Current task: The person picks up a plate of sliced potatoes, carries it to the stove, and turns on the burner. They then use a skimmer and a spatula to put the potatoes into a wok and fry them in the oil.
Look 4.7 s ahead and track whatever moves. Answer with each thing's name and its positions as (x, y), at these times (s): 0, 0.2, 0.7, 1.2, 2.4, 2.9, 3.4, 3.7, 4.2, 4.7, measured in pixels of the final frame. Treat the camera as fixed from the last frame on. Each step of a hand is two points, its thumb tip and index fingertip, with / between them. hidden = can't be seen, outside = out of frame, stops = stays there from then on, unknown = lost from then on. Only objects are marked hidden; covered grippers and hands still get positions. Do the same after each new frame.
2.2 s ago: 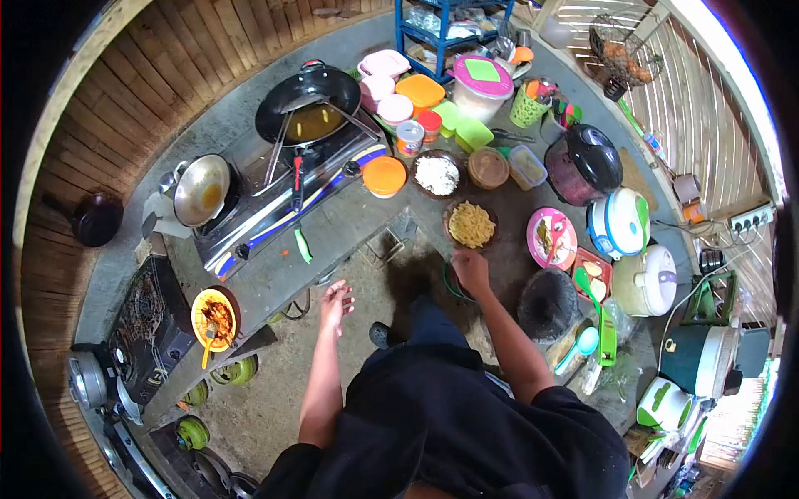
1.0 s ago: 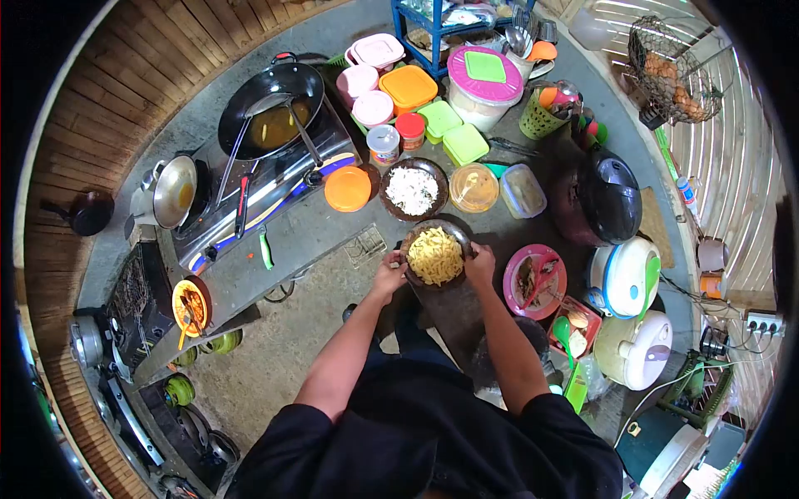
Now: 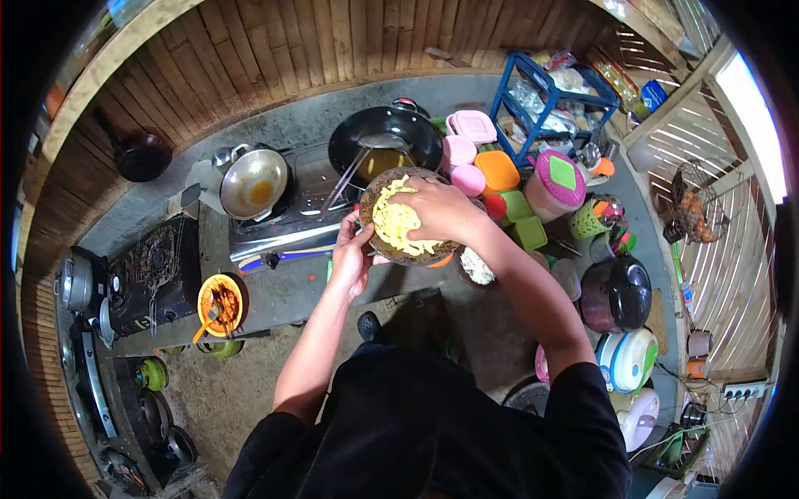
brown plate of sliced potatoes: (407, 217) (371, 186) (352, 155) (348, 143) (323, 136) (322, 138) (332, 136) (340, 138) (336, 138) (319, 135)
handful of potato slices: hidden hidden (343, 133) (364, 110) (378, 157) (371, 163) (371, 163) (371, 163) (371, 163) hidden
handful of potato slices: hidden hidden hidden hidden hidden hidden hidden (355, 134) (368, 121) (388, 154)
left hand: (369, 221)/(365, 208) (340, 193)/(339, 182) (322, 166)/(322, 158) (316, 158)/(314, 151) (293, 153)/(288, 147) (293, 155)/(290, 148) (305, 150)/(303, 142) (312, 148)/(310, 142) (307, 150)/(305, 144) (292, 150)/(289, 145)
right hand: (413, 234)/(391, 196) (381, 196)/(360, 174) (362, 152)/(352, 141) (369, 125)/(365, 119) (390, 147)/(389, 142) (390, 137)/(388, 134) (346, 140)/(340, 124) (355, 138)/(351, 131) (362, 119)/(363, 116) (389, 144)/(389, 140)

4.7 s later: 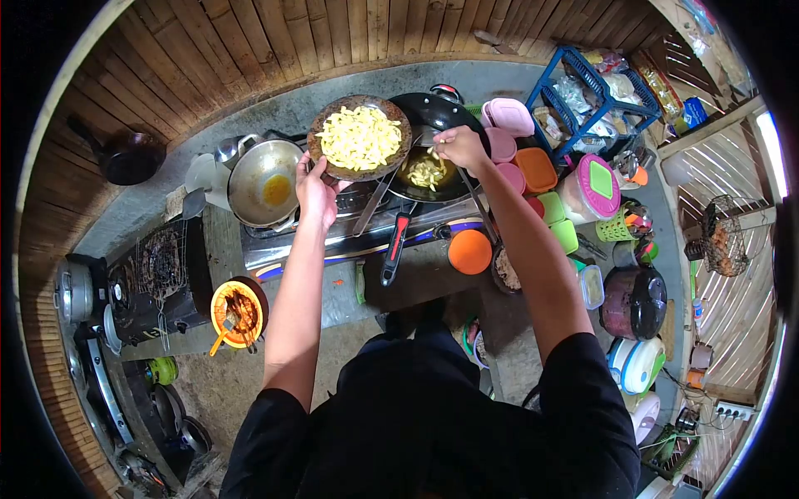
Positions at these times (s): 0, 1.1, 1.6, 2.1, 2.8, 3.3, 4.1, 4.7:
brown plate of sliced potatoes: (360, 137) (485, 306) (511, 338) (516, 334) (509, 334) stops
wire mesh skimmer: (421, 136) (421, 136) (421, 136) (421, 136) (421, 136) (421, 136) (421, 135) (400, 105)
metal spatula: (474, 196) (474, 196) (474, 196) (474, 196) (474, 196) (474, 196) (475, 177) (475, 166)
left hand: (323, 154)/(316, 145) (443, 318)/(435, 303) (486, 338)/(483, 330) (496, 337)/(488, 322) (369, 321)/(366, 305) (382, 270)/(375, 248) (387, 205)/(376, 178) (354, 190)/(346, 188)
right hand: (436, 145)/(435, 140) (523, 298)/(522, 284) (532, 340)/(532, 332) (537, 336)/(538, 329) (489, 295)/(490, 290) (441, 241)/(443, 231) (496, 213)/(495, 195) (501, 205)/(498, 192)

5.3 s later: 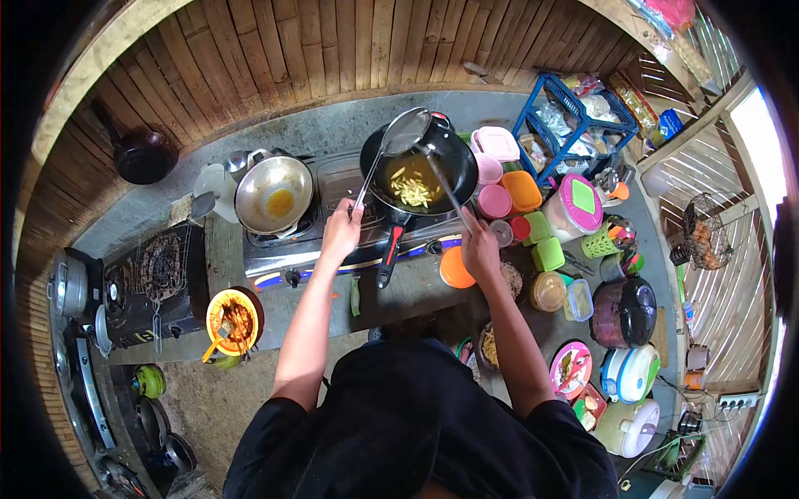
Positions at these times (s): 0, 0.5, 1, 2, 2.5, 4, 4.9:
wire mesh skimmer: (406, 131) (407, 123) (414, 130) (418, 129) (406, 121) (398, 137) (384, 146)
metal spatula: (446, 187) (444, 193) (464, 180) (458, 177) (463, 187) (461, 220) (448, 192)
left hand: (359, 202)/(354, 205) (355, 200)/(349, 199) (355, 197)/(349, 197) (359, 200)/(353, 199) (352, 200)/(347, 200) (362, 223)/(362, 224) (386, 240)/(388, 242)
right hand: (467, 229)/(467, 208) (476, 231)/(473, 212) (486, 217)/(484, 198) (491, 211)/(486, 193) (490, 222)/(484, 202) (493, 246)/(488, 229) (478, 212)/(473, 214)

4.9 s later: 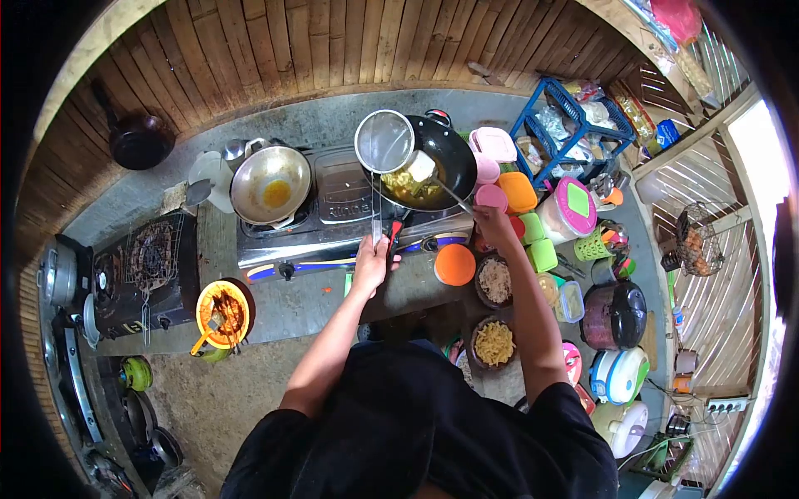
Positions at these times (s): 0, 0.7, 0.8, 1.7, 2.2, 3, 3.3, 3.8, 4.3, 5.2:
wire mesh skimmer: (385, 141) (378, 139) (382, 138) (385, 138) (384, 140) (377, 132) (377, 134) (370, 131) (362, 128) (363, 130)
metal spatula: (447, 190) (459, 179) (463, 180) (450, 182) (458, 197) (431, 177) (418, 194) (437, 211) (427, 176) (428, 192)
left hand: (384, 234)/(387, 237) (378, 234)/(372, 232) (378, 234)/(372, 233) (378, 232)/(371, 230) (377, 234)/(370, 231) (376, 232)/(367, 227) (377, 234)/(368, 229) (375, 233)/(365, 227) stops
right hand: (477, 210)/(472, 212) (479, 207)/(478, 196) (482, 207)/(482, 194) (476, 205)/(474, 197) (484, 209)/(478, 198) (453, 202)/(452, 188) (452, 228)/(446, 209) (475, 242)/(469, 226) (443, 201)/(443, 186) (456, 218)/(452, 203)

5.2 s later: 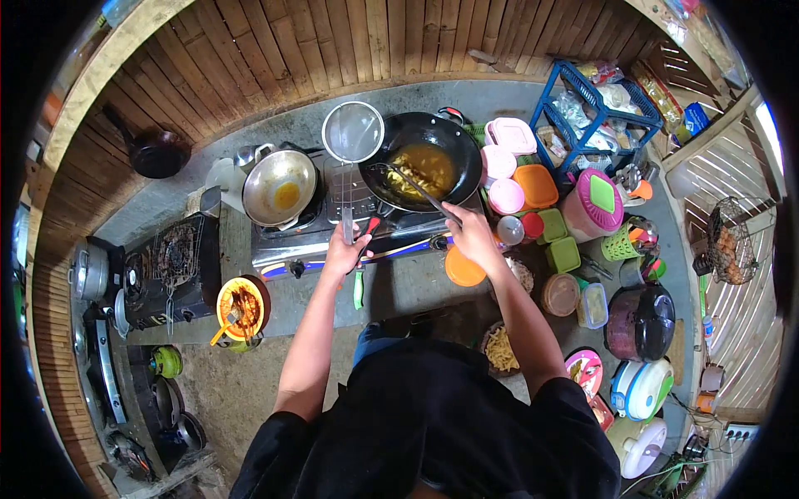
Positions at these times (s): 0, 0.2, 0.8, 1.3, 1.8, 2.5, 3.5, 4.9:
metal spatula: (421, 191) (438, 201) (419, 195) (418, 193) (428, 191) (436, 197) (460, 167) (451, 177)
right hand: (451, 217)/(447, 201) (472, 224)/(464, 208) (454, 225)/(445, 207) (454, 229)/(443, 206) (464, 219)/(455, 201) (473, 223)/(465, 207) (483, 192)/(482, 182) (475, 195)/(472, 188)

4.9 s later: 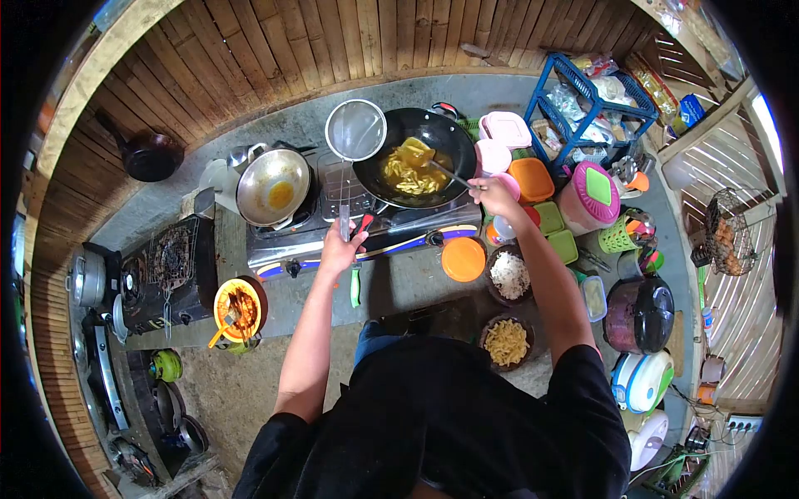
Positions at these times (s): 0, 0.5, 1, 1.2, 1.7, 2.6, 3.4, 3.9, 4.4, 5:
metal spatula: (446, 172) (472, 167) (457, 163) (464, 167) (456, 161) (463, 159) (471, 167) (454, 163) (441, 192) (445, 181)
right hand: (470, 190)/(467, 183) (502, 191)/(498, 179) (487, 190)/(485, 177) (486, 187)/(486, 176) (485, 184)/(480, 169) (485, 179)/(484, 170) (495, 188)/(496, 179) (488, 189)/(485, 178) (474, 205)/(470, 199) (468, 189)/(464, 185)

